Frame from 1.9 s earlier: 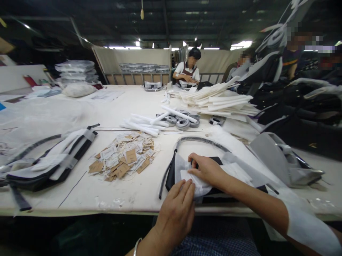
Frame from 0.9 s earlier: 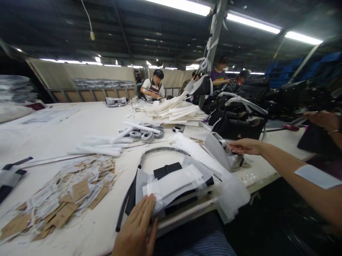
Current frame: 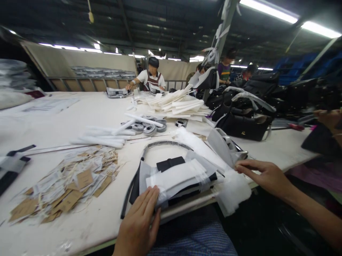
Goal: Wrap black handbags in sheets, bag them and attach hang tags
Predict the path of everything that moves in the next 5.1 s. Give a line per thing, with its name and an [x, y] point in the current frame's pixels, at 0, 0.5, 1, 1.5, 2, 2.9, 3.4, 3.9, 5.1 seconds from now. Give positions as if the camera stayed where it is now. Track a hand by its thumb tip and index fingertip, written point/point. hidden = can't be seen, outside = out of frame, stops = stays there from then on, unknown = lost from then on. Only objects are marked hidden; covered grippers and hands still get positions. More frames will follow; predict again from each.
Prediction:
black handbag wrapped in white sheet: [174, 178] [175, 179] [175, 177] [174, 177] [177, 175] [176, 180] [176, 181] [179, 180] [159, 150]
rolled strap in translucent wrap: hidden hidden hidden hidden hidden hidden hidden [156, 130] [148, 125]
piece of clear tape: [234, 169] [150, 180] [152, 182] [152, 180] [152, 175] [153, 176] [156, 180] [156, 180] hidden
left hand: [156, 207]/[160, 189] [157, 211]/[160, 189] [158, 210]/[162, 191] [156, 210]/[161, 190] [155, 210]/[160, 190] [156, 213]/[161, 190] [156, 215]/[160, 192] [140, 179]/[137, 171] [150, 129]/[149, 127]
right hand: [238, 169]/[235, 168] [157, 183]/[160, 183] [157, 180]/[156, 180] [153, 182]/[155, 169] [150, 171]/[155, 166] [146, 165]/[151, 168] [153, 164]/[152, 160] [189, 158]/[193, 149] [169, 156]/[152, 146]

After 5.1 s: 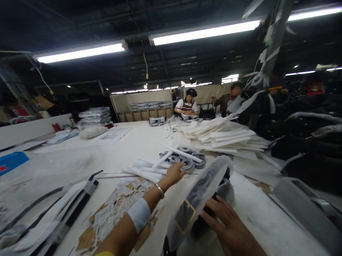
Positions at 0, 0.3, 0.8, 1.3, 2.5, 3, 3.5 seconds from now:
black handbag wrapped in white sheet: [206, 213] [206, 205] [202, 232] outside outside [215, 255] outside
rolled strap in translucent wrap: [187, 166] [187, 161] hidden hidden [215, 187] [210, 198] [203, 197]
left hand: [189, 170]/[188, 166] [192, 165]/[189, 164] [212, 175]/[204, 181] [207, 199]/[202, 196] [202, 182]/[195, 177] [200, 202]/[193, 193] [200, 203]/[194, 192]
right hand: [220, 224]/[199, 210] [224, 216]/[207, 202] [197, 190]/[204, 181] [204, 196]/[197, 192] [261, 210]/[255, 205] [264, 187]/[268, 185] [276, 202]/[280, 207]

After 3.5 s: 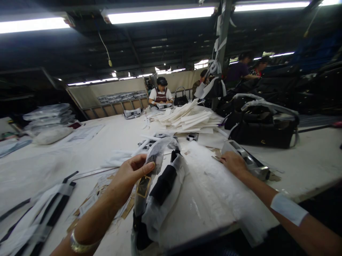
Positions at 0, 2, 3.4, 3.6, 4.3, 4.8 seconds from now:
black handbag wrapped in white sheet: [161, 192] [156, 210] [159, 211] [162, 211] [167, 201] [157, 214]
rolled strap in translucent wrap: [154, 158] [164, 158] [166, 157] [167, 158] [167, 157] [161, 162]
small white wrapping strip: [218, 159] hidden [162, 167] [161, 166] [159, 164] [155, 167]
left hand: [155, 164]/[156, 160] [160, 171]/[164, 164] [159, 172]/[160, 160] [158, 173]/[161, 161] [158, 179]/[159, 159] [157, 173]/[158, 163]
right hand: [219, 157]/[221, 160] [160, 165]/[156, 167] [162, 167]/[158, 163] [161, 169]/[160, 168] [159, 168]/[161, 167] [161, 167]/[154, 160]

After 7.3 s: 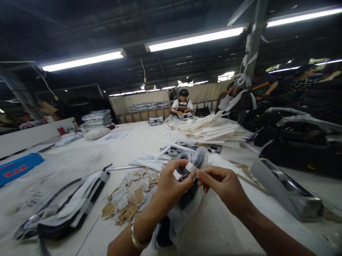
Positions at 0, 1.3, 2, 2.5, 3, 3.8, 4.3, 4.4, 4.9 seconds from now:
black handbag wrapped in white sheet: [184, 206] [189, 203] [182, 200] [182, 200] [182, 200] [182, 200] [183, 206] [184, 206] [184, 203]
rolled strap in translucent wrap: [187, 162] [196, 163] hidden hidden hidden hidden hidden hidden hidden
hang tag with string: hidden hidden hidden [130, 197] [133, 183] [198, 196] [201, 213] [197, 212] [188, 223]
left hand: [191, 174]/[188, 164] [198, 175]/[190, 169] [156, 185]/[160, 180] [137, 188]/[135, 188] [132, 163]/[132, 165] [185, 155]/[187, 145] [181, 191]/[183, 187] [183, 196]/[187, 189] [158, 186]/[161, 184]

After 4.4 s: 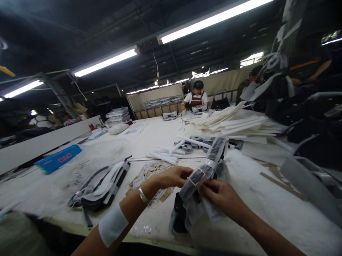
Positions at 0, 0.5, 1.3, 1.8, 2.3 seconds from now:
hang tag with string: [212, 206] [203, 215] [187, 192] [181, 189] [175, 204]
left hand: [198, 189]/[202, 182] [172, 178]/[175, 176] [176, 191]/[179, 174] [187, 200]/[182, 174] [167, 209]/[174, 196]
right hand: [198, 184]/[195, 190] [198, 205]/[194, 191] [188, 194]/[181, 192] [186, 188]/[181, 187] [193, 187]/[183, 178]

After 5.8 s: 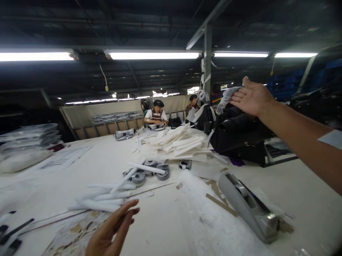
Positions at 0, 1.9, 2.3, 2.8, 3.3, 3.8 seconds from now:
black handbag with gold clasp: [240, 137] outside outside outside outside outside
left hand: [132, 217]/[135, 203] [109, 248]/[136, 237] outside/[118, 240] [148, 208]/[148, 206] [155, 198]/[154, 196] [156, 195]/[155, 194]
right hand: [242, 79]/[229, 91] [112, 154]/[108, 152] [139, 236]/[140, 225] outside outside outside

